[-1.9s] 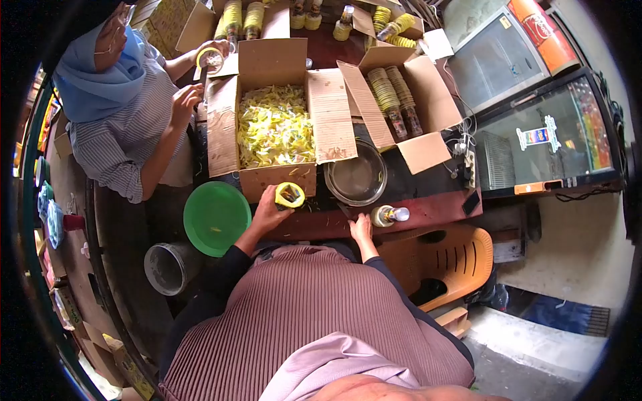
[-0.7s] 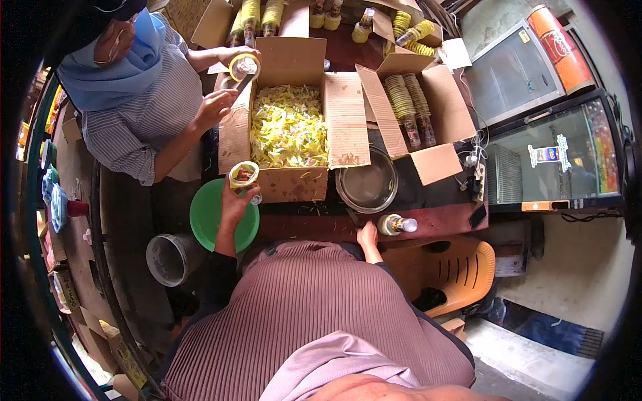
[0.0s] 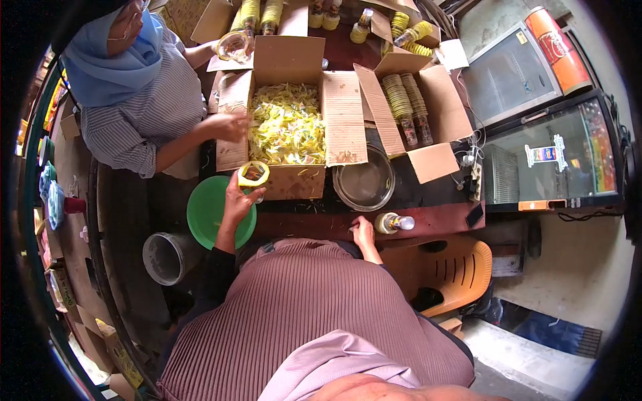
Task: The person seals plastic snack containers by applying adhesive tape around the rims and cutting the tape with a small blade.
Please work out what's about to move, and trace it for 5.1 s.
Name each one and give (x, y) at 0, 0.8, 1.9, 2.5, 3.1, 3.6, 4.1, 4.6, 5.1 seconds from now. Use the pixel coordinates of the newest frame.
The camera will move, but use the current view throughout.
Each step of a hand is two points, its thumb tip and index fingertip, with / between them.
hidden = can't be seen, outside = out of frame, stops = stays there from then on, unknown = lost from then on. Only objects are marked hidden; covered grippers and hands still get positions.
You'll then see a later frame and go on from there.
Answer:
clear plastic cup with yellow rim: (253, 175) (249, 186) (231, 192) (264, 174) (294, 173) (299, 167) (302, 165) (302, 164) (308, 165)
small knife: (353, 228) (314, 202) (304, 192) (321, 187) (340, 180) (327, 184) (319, 178) stops
left hand: (263, 186)/(250, 166) (259, 197)/(244, 182) (245, 202)/(230, 186) (278, 188)/(266, 166) (306, 183)/(294, 158) (306, 176)/(297, 147) (305, 168)/(296, 146) (298, 173)/(294, 155) (312, 173)/(302, 155)
right hand: (352, 225)/(356, 220) (322, 193)/(321, 193) (315, 192)/(313, 190) (350, 171)/(348, 171) (347, 181)/(347, 176) (338, 191)/(338, 185) (327, 184)/(321, 175) stops

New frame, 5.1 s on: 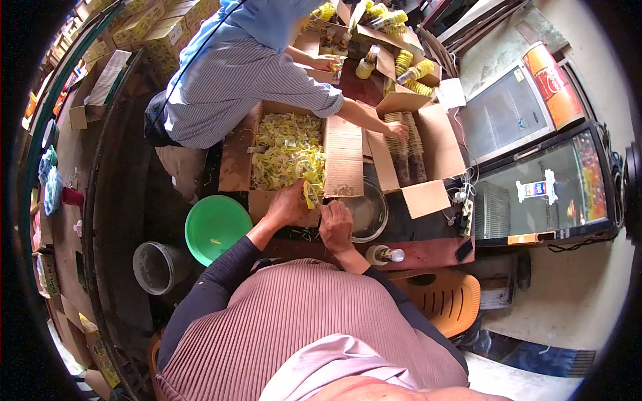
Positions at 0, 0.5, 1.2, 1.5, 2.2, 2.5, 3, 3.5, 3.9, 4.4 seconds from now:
clear plastic cup with yellow rim: (308, 194) (312, 200) (304, 200) (305, 202) (296, 194) (294, 191) (290, 198) (299, 206) (299, 203) (293, 199)
small knife: (320, 205) (323, 210) (319, 211) (318, 212) (311, 200) (309, 195) (319, 207) (314, 211) hidden hidden
left hand: (311, 203)/(302, 184) (308, 211)/(304, 188) (306, 212)/(303, 182) (303, 214)/(302, 189) (295, 207)/(299, 183) (295, 205)/(295, 178) (289, 211)/(287, 184) (301, 219)/(300, 197) (300, 215)/(298, 192) (298, 211)/(299, 197)
right hand: (323, 211)/(322, 206) (327, 215)/(327, 211) (327, 215)/(325, 211) (323, 219)/(323, 213) (321, 204)/(317, 199) (317, 195)/(316, 191) (327, 211)/(327, 207) (319, 216)/(318, 213) (320, 213)/(319, 208) (315, 210)/(315, 203)

